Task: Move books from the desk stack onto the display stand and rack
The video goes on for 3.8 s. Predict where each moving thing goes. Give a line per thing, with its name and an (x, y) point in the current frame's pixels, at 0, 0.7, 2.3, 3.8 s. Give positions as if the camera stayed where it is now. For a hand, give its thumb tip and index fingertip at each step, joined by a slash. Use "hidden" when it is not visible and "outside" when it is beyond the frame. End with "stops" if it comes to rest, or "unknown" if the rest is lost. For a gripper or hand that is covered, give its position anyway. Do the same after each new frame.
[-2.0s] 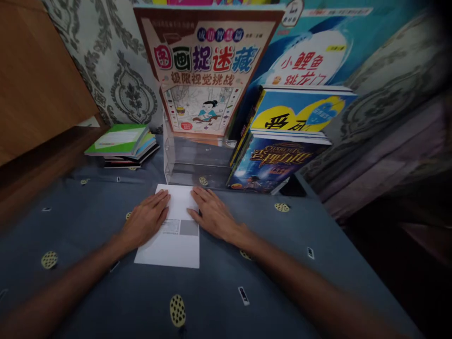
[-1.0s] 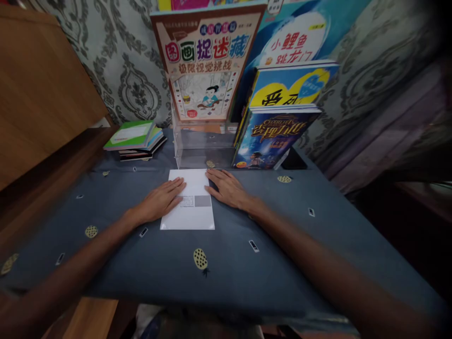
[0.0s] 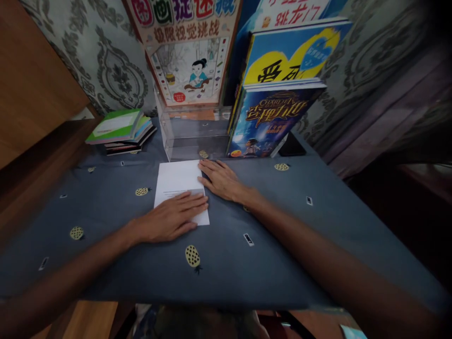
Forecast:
white booklet with grey markings: (180, 191) (180, 191) (184, 253) (184, 189)
left hand: (196, 224)/(212, 206) (176, 206)/(186, 187) (171, 277)/(176, 244) (167, 141)/(176, 146)
right hand: (200, 177)/(197, 166) (200, 182)/(194, 171) (216, 263)/(199, 258) (211, 200)/(201, 197)

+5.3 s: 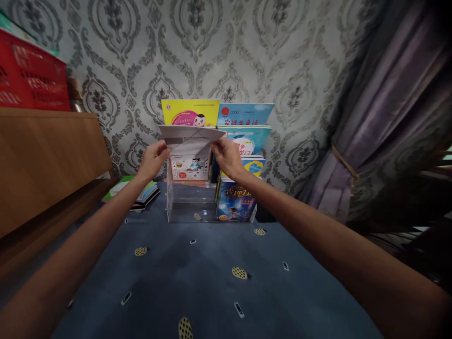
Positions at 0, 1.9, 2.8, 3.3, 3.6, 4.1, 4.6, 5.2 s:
white booklet with grey markings: (191, 142) (191, 163) stops
green picture puzzle book: (124, 186) (124, 186) (128, 191) (131, 245) (168, 282) (183, 276) stops
left hand: (172, 149)/(170, 153) (163, 169)/(163, 170) (124, 205)/(132, 199) (136, 266)/(141, 263) (184, 332)/(188, 310) (196, 289)/(198, 267) (161, 246)/(169, 231) (163, 245)/(170, 232)
right hand: (212, 145)/(206, 147) (212, 165)/(209, 163) (205, 245)/(200, 245) (204, 247)/(199, 246) (201, 253)/(195, 248) (200, 261)/(193, 251) (168, 257)/(163, 248) (191, 247)/(190, 233)

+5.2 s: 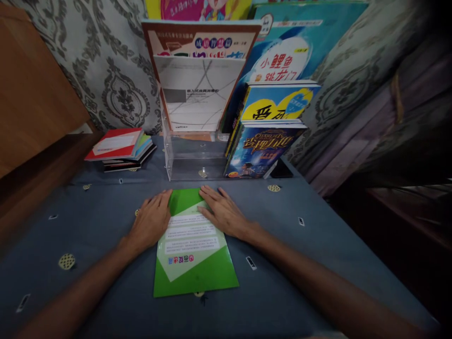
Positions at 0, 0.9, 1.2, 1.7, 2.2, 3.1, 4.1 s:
green picture puzzle book: (192, 236) (182, 222) (181, 218) stops
left hand: (166, 207)/(173, 193) (161, 197)/(167, 189) (161, 194)/(167, 186) (165, 195)/(174, 189) (199, 194)/(207, 189) (204, 227)/(217, 223) (193, 240)/(210, 237)
right hand: (198, 208)/(195, 192) (196, 198)/(191, 187) (196, 194)/(190, 186) (205, 183)/(195, 177) (205, 181)/(196, 176) (203, 185)/(195, 179) (203, 189)/(195, 181)

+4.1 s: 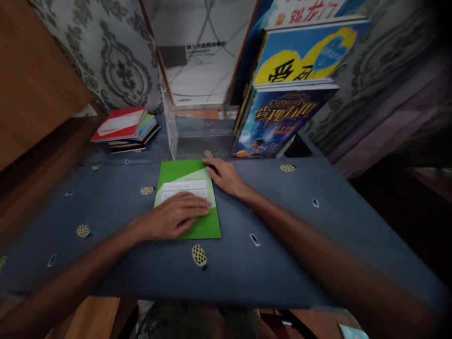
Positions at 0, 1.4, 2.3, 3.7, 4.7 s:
green picture puzzle book: (186, 196) (186, 196) (186, 196) (190, 249) (187, 174)
left hand: (195, 216)/(212, 214) (153, 172)/(168, 167) (156, 224)/(168, 202) (149, 329)/(166, 277) (151, 180)/(161, 191)
right hand: (207, 168)/(199, 161) (154, 223)/(150, 215) (158, 245)/(153, 237) (253, 322)/(222, 311) (219, 189)/(222, 201)

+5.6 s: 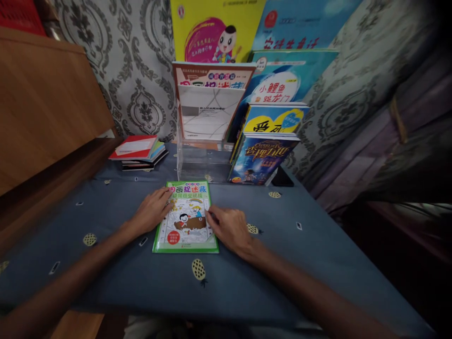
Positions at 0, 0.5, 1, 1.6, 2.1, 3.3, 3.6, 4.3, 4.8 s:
left hand: (172, 203)/(173, 193) (171, 197)/(176, 189) (173, 195)/(176, 189) (187, 200)/(192, 192) (206, 219)/(216, 214) (173, 194)/(177, 188) (166, 191)/(176, 188) stops
right hand: (207, 213)/(209, 218) (168, 203)/(168, 185) (194, 196)/(192, 186) (210, 188)/(201, 183) (206, 191)/(200, 184) (205, 194)/(199, 190) (172, 203)/(168, 201) (159, 268)/(147, 256) (186, 280)/(181, 238)

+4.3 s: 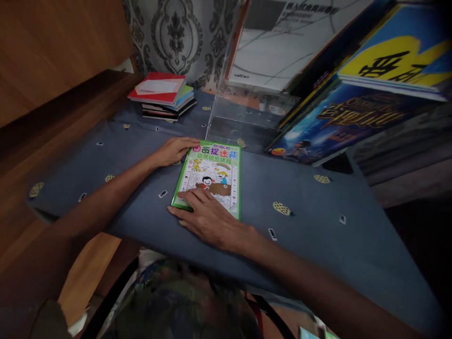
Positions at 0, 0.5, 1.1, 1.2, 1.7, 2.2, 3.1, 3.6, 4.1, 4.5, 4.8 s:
green picture puzzle book: (210, 178) (210, 178) (183, 177) (181, 174) (182, 171) (185, 172) (183, 172) (185, 177) (194, 171) stops
left hand: (189, 148)/(203, 146) (192, 149)/(203, 147) (213, 173)/(206, 158) (217, 184)/(212, 166) (215, 177)/(209, 177) (216, 171)/(211, 177) (215, 177)/(212, 179) (183, 174)/(191, 164) (202, 173)/(207, 160) (189, 213)/(209, 188) (197, 211)/(208, 199)
right hand: (178, 222)/(167, 209) (204, 238)/(205, 200) (174, 259)/(169, 227) (178, 253)/(170, 229) (263, 157)/(250, 157) (258, 161)/(246, 154) (231, 178)/(218, 174) (224, 181)/(222, 172) (225, 156)/(225, 151) stops

